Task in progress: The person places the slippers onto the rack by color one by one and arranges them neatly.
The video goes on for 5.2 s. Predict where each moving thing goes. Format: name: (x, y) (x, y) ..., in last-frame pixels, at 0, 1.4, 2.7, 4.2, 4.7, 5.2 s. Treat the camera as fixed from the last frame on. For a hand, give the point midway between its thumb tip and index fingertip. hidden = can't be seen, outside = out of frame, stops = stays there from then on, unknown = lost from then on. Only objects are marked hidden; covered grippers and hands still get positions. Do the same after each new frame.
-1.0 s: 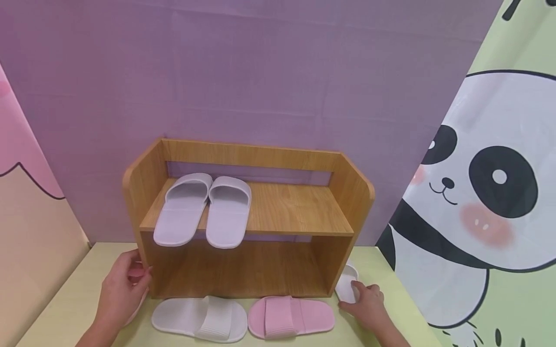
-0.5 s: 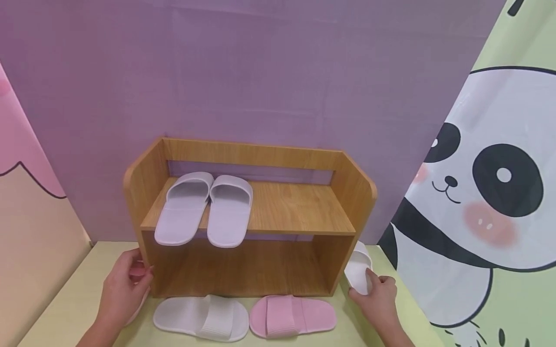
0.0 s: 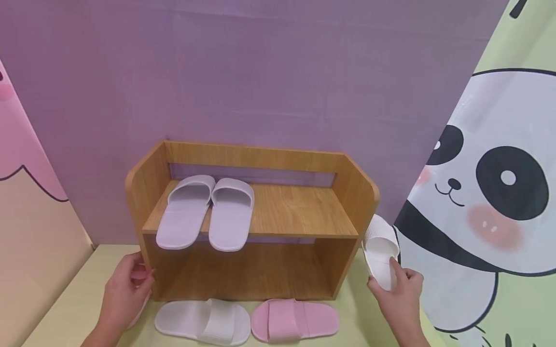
white slipper: (381, 252) (407, 209) (349, 200) (322, 203) stops
right hand: (386, 266) (407, 230) (360, 223) (334, 219) stops

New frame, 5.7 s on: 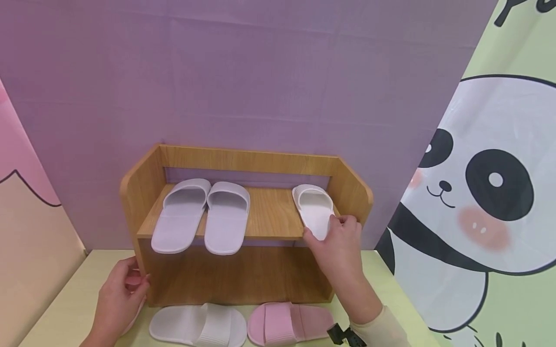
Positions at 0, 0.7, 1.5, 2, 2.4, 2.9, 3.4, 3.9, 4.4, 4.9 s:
left hand: (162, 265) (162, 265) (162, 265) (162, 264) (162, 264) (162, 264) (162, 264) (162, 281) (208, 312) (202, 324)
right hand: (328, 224) (327, 225) (337, 230) (359, 244) (360, 253) (353, 253) stops

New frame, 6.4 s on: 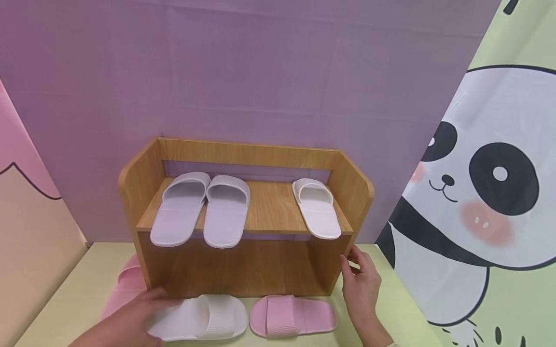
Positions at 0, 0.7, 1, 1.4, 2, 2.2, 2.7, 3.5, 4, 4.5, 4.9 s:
white slipper: (198, 318) (219, 301) (228, 297) (235, 292) (247, 288) (253, 286) (269, 276) (274, 224) (277, 202) stops
left hand: (190, 317) (207, 304) (215, 302) (221, 298) (233, 297) (237, 297) (251, 293) (268, 249) (276, 222) (279, 213) (282, 215)

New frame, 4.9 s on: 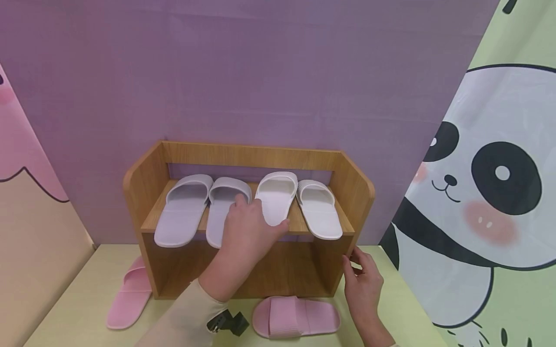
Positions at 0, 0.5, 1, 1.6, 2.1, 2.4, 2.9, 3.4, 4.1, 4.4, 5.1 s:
white slipper: (275, 200) (276, 204) (279, 206) (285, 207) stops
left hand: (283, 216) (287, 219) (290, 223) (298, 226) (298, 226) (300, 227) (275, 235) (242, 256) (206, 280) (187, 287) (161, 296)

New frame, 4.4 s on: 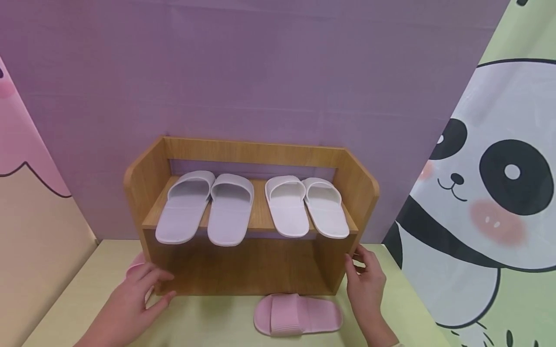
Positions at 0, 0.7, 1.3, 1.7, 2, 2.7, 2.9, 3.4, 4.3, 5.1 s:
pink slipper: (135, 268) (135, 268) (133, 289) (135, 287) (135, 287) (131, 277) (129, 271) (121, 258) (101, 241) (84, 241)
left hand: (189, 284) (163, 292) (153, 294) (156, 293) (158, 293) (148, 285) (146, 281) (139, 274) (129, 266) (124, 268)

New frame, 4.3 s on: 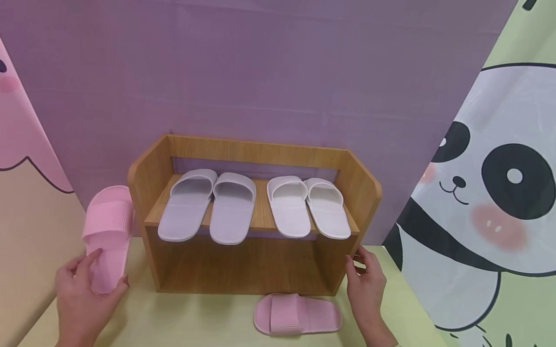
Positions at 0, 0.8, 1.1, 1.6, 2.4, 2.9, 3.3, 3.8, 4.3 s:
pink slipper: (109, 238) (102, 237) (105, 237) (129, 238) (174, 250) (192, 253) (212, 259) (235, 272) (250, 283)
left hand: (130, 263) (126, 265) (127, 266) (144, 268) (174, 277) (190, 278) (208, 283) (228, 294) (240, 302)

